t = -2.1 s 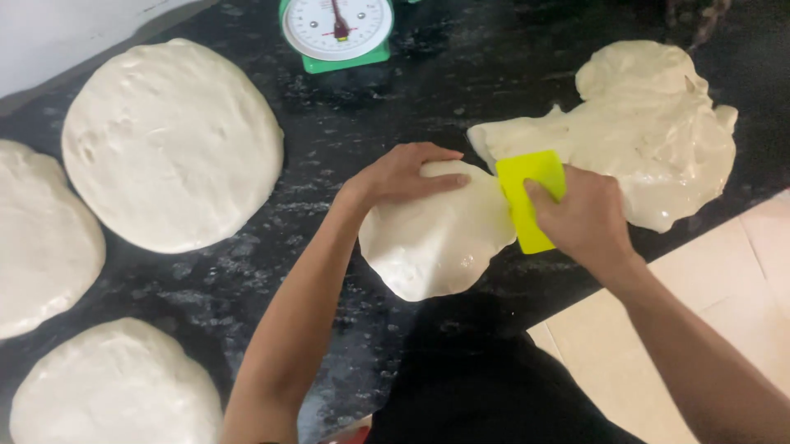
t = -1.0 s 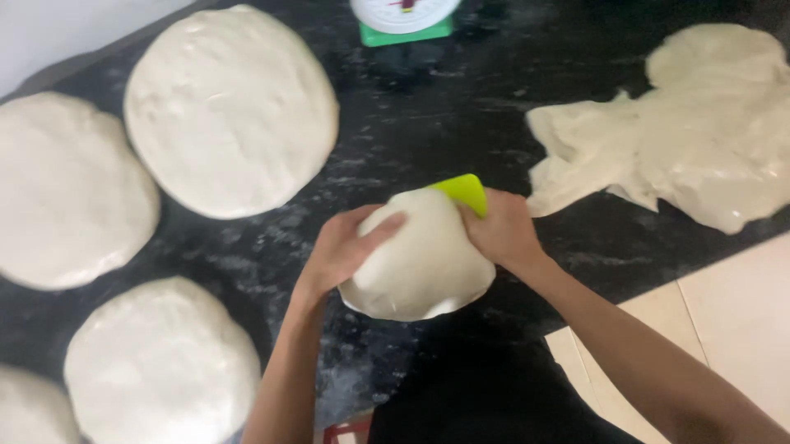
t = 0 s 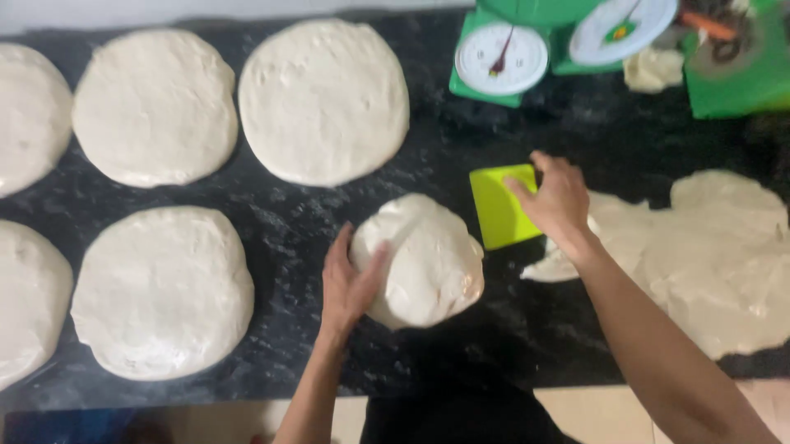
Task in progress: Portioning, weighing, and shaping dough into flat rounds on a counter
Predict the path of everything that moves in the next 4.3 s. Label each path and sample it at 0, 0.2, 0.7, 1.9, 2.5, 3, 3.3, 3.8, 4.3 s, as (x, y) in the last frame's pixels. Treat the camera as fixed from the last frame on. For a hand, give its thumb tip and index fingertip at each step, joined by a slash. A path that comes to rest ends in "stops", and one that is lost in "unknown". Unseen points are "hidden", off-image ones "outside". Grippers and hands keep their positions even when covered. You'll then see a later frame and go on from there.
lime green dough scraper: (506, 205) (506, 207) (506, 207) (506, 207) (504, 204) (606, 240) (573, 257) (535, 264) (536, 280)
round dough portion: (417, 261) (421, 264) (418, 264) outside (522, 52) stops
green dial kitchen scale: (500, 55) (502, 56) (481, 98) stops
small dough piece: hidden hidden hidden hidden hidden (549, 257) (550, 261) (507, 206) hidden
left hand: (386, 239)/(352, 228) (393, 238)/(373, 231) (349, 258)/(332, 244) outside outside (528, 243)/(528, 216) (556, 271)/(550, 241) (507, 218)/(504, 180) (582, 7)/outside
right hand: (511, 169)/(535, 160) (573, 28)/(582, 23) (517, 152)/(518, 122) outside (501, 182)/(548, 146) (596, 222)/(618, 229) (570, 254)/(590, 245) (528, 246)/(540, 253) (527, 267)/(544, 274)

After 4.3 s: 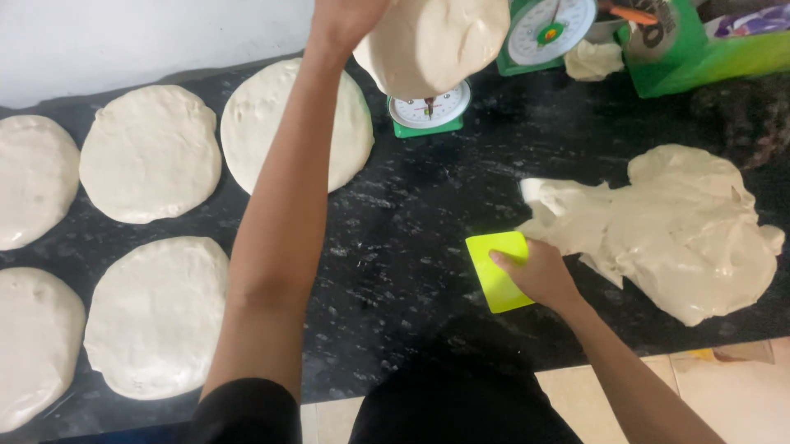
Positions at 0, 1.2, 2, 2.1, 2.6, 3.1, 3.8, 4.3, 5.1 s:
lime green dough scraper: (501, 270) (540, 252) (614, 201) stops
round dough portion: (432, 39) (432, 39) (432, 39) (432, 39) outside outside (335, 299) (350, 307) (343, 332)
small dough piece: hidden (480, 241) (358, 277) (354, 279) (354, 279) (354, 279) hidden hidden hidden
left hand: (442, 20)/outside (474, 254)/(460, 234) (366, 269)/(356, 246) (344, 224)/(335, 201) outside outside (313, 276)/(278, 264) (314, 231)/(310, 221) (293, 279)/(288, 267)
right hand: (487, 257)/(508, 263) (530, 239)/(551, 236) (605, 175)/(646, 147) (579, 146)/(613, 112) outside outside (374, 246)/(380, 213) (370, 230)/(395, 232) (388, 261)/(412, 274)

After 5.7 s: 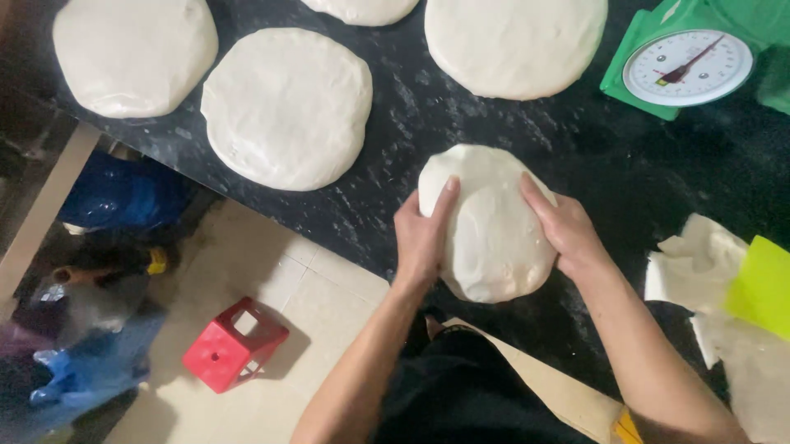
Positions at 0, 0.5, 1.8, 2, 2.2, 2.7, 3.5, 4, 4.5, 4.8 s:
round dough portion: (489, 223) (459, 228) (393, 187) (401, 175) (416, 168) (410, 166) (423, 163) (415, 167) (409, 183) (418, 180)
left hand: (462, 176)/(450, 194) (431, 159)/(416, 170) (402, 158)/(413, 116) (421, 173)/(437, 126) (431, 177)/(440, 129) (395, 182)/(391, 137) (464, 132)/(469, 89) (421, 136)/(436, 102) (400, 207)/(414, 167) (431, 237)/(444, 191)
right hand: (516, 179)/(513, 202) (471, 172)/(492, 159) (418, 155)/(444, 124) (417, 164)/(444, 126) (435, 159)/(464, 125) (391, 112)/(408, 75) (447, 133)/(461, 100) (426, 143)/(452, 107) (417, 184)/(448, 153) (461, 184)/(488, 152)

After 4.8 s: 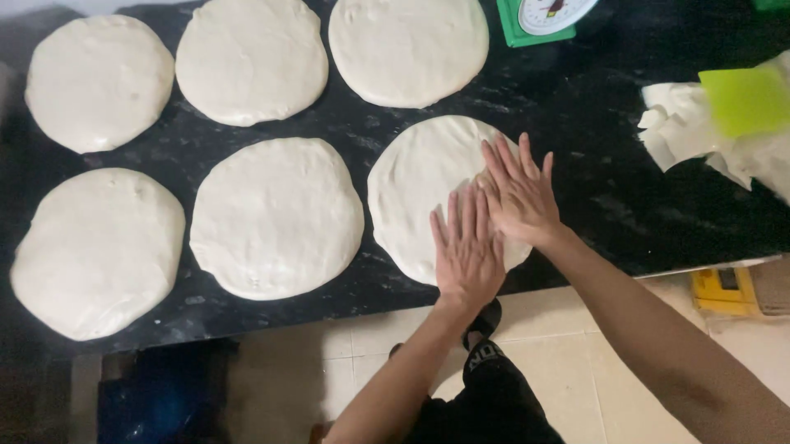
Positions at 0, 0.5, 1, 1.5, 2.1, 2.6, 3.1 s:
round dough portion: (452, 202) (456, 232) (450, 214) (449, 200) (447, 204) (451, 196) (448, 195)
left hand: (494, 241)/(477, 197) (516, 284)/(506, 240) (429, 240)/(400, 204) (427, 159)/(403, 132) (462, 140)/(443, 105) (419, 141)/(420, 107) (425, 186)/(422, 152)
right hand: (480, 185)/(482, 148) (509, 226)/(511, 187) (453, 222)/(466, 183) (414, 156)/(422, 118) (454, 152)/(450, 111) (434, 132)/(419, 105) (446, 161)/(440, 131)

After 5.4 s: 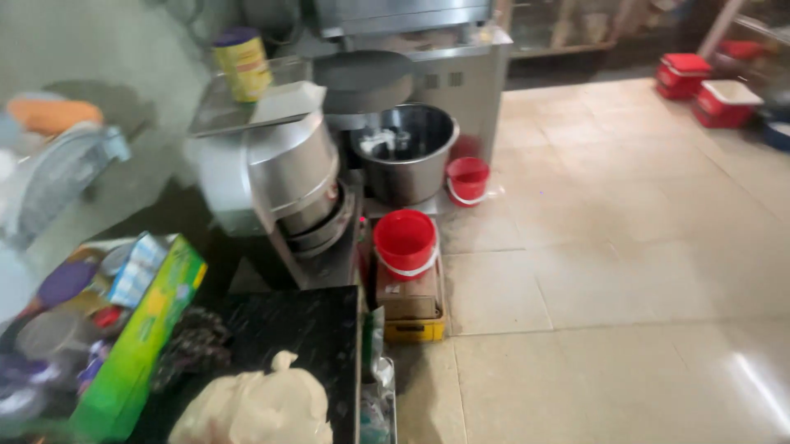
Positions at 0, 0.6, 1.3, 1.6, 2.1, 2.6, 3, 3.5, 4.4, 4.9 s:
lime green dough scraper: hidden (418, 286) (660, 194) (583, 222) (398, 341) outside outside outside (197, 395) (208, 426)
large lump of dough: (257, 409) (257, 409) (257, 409) (257, 409) (257, 409) (257, 409) (261, 396) (267, 383) (286, 386) (300, 388)

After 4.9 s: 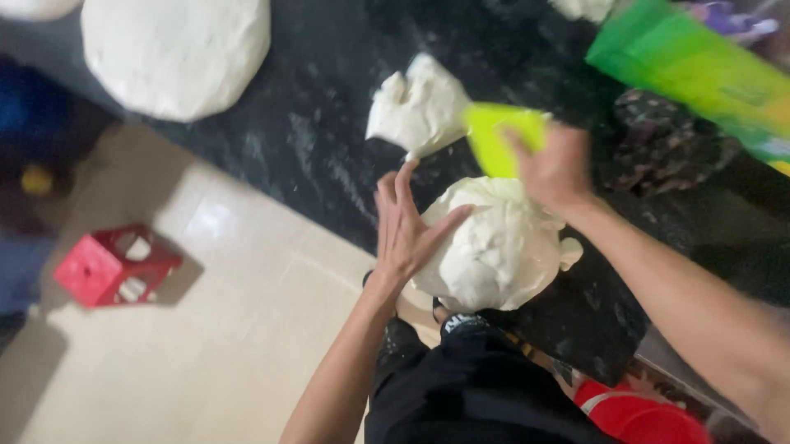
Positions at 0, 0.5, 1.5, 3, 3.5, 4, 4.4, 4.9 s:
lime green dough scraper: (506, 139) (526, 171) (491, 200) (444, 231) (450, 225) stops
large lump of dough: (490, 244) (485, 245) (433, 238) (265, 101) (265, 101) (256, 104) (266, 106) outside
ragged dough scrap: hidden (533, 135) (538, 152) stops
left hand: (474, 209)/(426, 157) (495, 210)/(484, 187) (420, 209)/(412, 163) outside outside (262, 66)/(282, 75) (259, 76)/(280, 37) outside
right hand: (513, 135)/(527, 139) (518, 168)/(533, 172) (485, 218)/(488, 203) (458, 210)/(490, 224) (336, 161)/(362, 156) (304, 105)/(320, 125) (257, 134)/(335, 157) outside

